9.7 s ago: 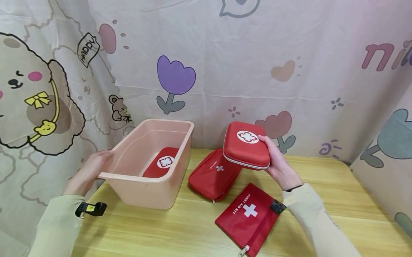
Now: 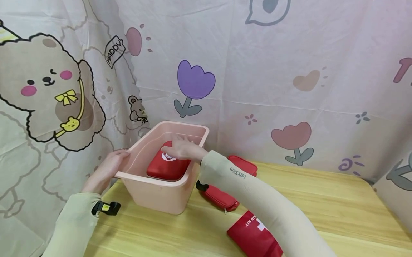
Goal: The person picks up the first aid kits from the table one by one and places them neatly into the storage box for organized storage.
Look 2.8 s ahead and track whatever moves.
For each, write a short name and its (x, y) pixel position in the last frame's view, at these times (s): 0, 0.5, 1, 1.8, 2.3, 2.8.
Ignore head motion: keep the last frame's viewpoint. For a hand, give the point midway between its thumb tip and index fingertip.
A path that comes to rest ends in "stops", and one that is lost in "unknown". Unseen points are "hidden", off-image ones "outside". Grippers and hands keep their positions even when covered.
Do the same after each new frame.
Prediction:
right hand: (161, 143) (169, 140) (175, 144) (207, 149) (231, 151) (249, 158)

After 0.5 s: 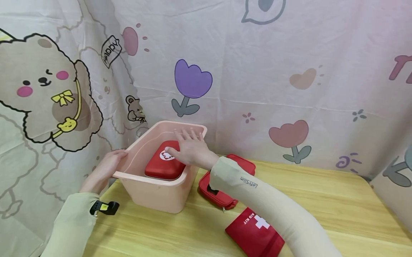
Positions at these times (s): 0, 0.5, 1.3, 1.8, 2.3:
right hand: (166, 140) (173, 143) (205, 148) (229, 149) (247, 157)

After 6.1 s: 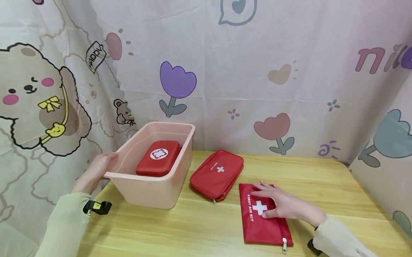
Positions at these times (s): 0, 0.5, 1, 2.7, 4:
flat red first aid zipper pouch: (265, 213) (264, 213) (264, 213) (264, 207) (259, 186)
right hand: (253, 205) (261, 196) (262, 198) (268, 194) (267, 175)

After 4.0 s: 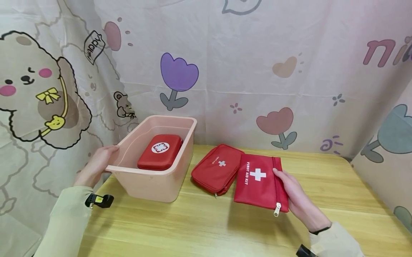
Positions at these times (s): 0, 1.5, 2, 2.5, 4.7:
flat red first aid zipper pouch: (261, 181) (243, 149) (231, 140) (215, 136) (176, 132)
right hand: (270, 170) (253, 138) (242, 130) (226, 126) (185, 121)

